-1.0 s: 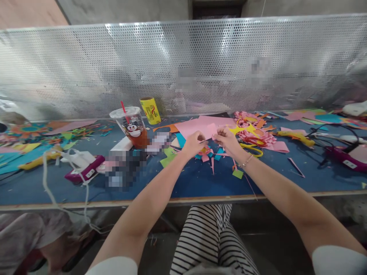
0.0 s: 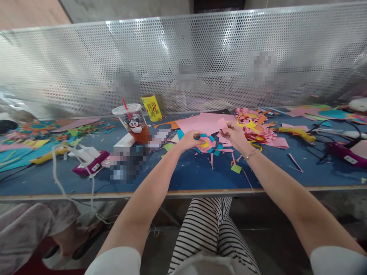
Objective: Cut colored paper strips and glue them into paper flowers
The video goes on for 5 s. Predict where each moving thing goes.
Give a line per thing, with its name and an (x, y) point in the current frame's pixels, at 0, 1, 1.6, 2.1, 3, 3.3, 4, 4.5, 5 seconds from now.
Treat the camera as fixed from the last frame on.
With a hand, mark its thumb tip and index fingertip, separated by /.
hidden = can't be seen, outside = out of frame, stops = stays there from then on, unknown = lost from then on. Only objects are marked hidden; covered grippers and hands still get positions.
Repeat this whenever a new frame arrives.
small pink paper strip: (222, 126) (222, 126) (212, 129) hidden hidden hidden hidden hidden hidden
pink and blue paper flower: (205, 143) (207, 137) (209, 134) (210, 137) (211, 143) (211, 141) (209, 134) (210, 129) (208, 131)
left hand: (205, 143)/(206, 137) (200, 138)/(206, 133) (202, 136)/(207, 136) (206, 140)/(208, 134) (208, 142)/(206, 140) (208, 141)/(205, 139) (205, 136)/(207, 134) stops
right hand: (223, 130)/(225, 128) (227, 126)/(226, 124) (219, 134)/(213, 134) (216, 134)/(211, 130) (215, 132)/(209, 131) (220, 128)/(213, 127) (213, 140)/(212, 130) (216, 140)/(210, 131) (214, 140)/(209, 133)

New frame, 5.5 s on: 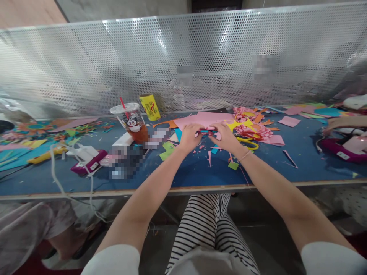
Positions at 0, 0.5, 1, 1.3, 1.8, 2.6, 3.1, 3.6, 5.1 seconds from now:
pink and blue paper flower: (207, 131) (206, 134) (205, 148) (205, 151) stops
blue paper sheet: (178, 134) (178, 134) (178, 134) (178, 132) (178, 130) (179, 124) (191, 121) (207, 128) (223, 137)
cream paper sheet: (174, 138) (174, 138) (174, 138) hidden hidden (169, 108) (178, 105) (194, 111) (190, 132)
yellow-handled scissors: (246, 141) (246, 141) (246, 141) (246, 141) (246, 141) (241, 138) (235, 120) hidden (207, 134)
left hand: (201, 134)/(204, 130) (202, 137)/(200, 132) (204, 140)/(200, 140) (189, 135)/(185, 134) (182, 138)/(177, 130) (162, 120)/(163, 121) (171, 122)/(171, 122) (188, 127)/(187, 123) (201, 140)/(199, 141)
right hand: (210, 137)/(209, 127) (218, 128)/(220, 124) (218, 130)/(219, 128) (218, 130)/(220, 130) (228, 129)/(227, 133) (242, 138)/(244, 129) (227, 128)/(234, 119) unknown

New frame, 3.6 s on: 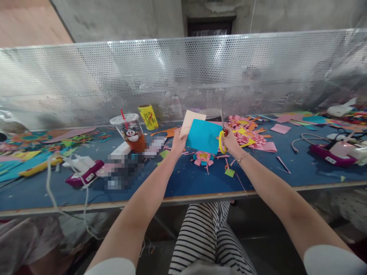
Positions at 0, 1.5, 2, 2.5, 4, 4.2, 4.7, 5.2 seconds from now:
blue paper sheet: (204, 137) (219, 145) stops
cream paper sheet: (192, 121) (186, 142) stops
left hand: (186, 136)/(185, 131) (198, 148)/(197, 149) (201, 149)/(200, 150) unknown

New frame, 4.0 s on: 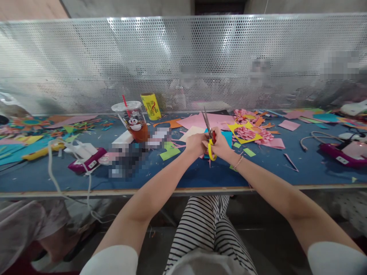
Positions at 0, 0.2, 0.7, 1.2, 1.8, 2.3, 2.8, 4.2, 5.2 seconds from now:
blue paper sheet: (225, 138) (225, 138) (225, 138) (225, 138) (225, 138) (225, 138) (216, 138) (201, 116) (189, 105)
yellow-handled scissors: (210, 137) (210, 137) (209, 138) (209, 137) (209, 136) (208, 137) (234, 128) (235, 127) (225, 132)
right hand: (205, 144)/(210, 136) (207, 143)/(210, 135) (205, 145)/(208, 137) (205, 142)/(209, 136) (205, 140)/(209, 135) (205, 143)/(208, 137) (234, 132)/(237, 126) (227, 123)/(229, 125) (217, 133)/(223, 133)

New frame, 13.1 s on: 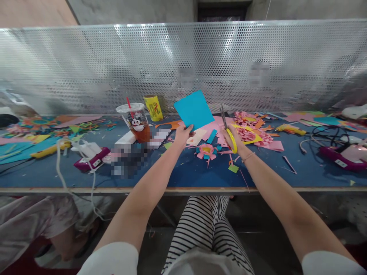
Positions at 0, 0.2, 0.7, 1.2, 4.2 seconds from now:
blue paper sheet: (194, 111) (187, 107) (200, 112) (199, 113) (209, 117)
yellow-handled scissors: (228, 131) (223, 133) (219, 135) (220, 135) hidden
left hand: (194, 124)/(192, 127) (192, 122)/(189, 124) (200, 126)/(196, 127) (199, 126)/(196, 127) (206, 133)/(199, 139)
right hand: (220, 130)/(223, 134) (216, 134)/(220, 136) (213, 135)/(216, 138) (213, 134)/(217, 137) unknown

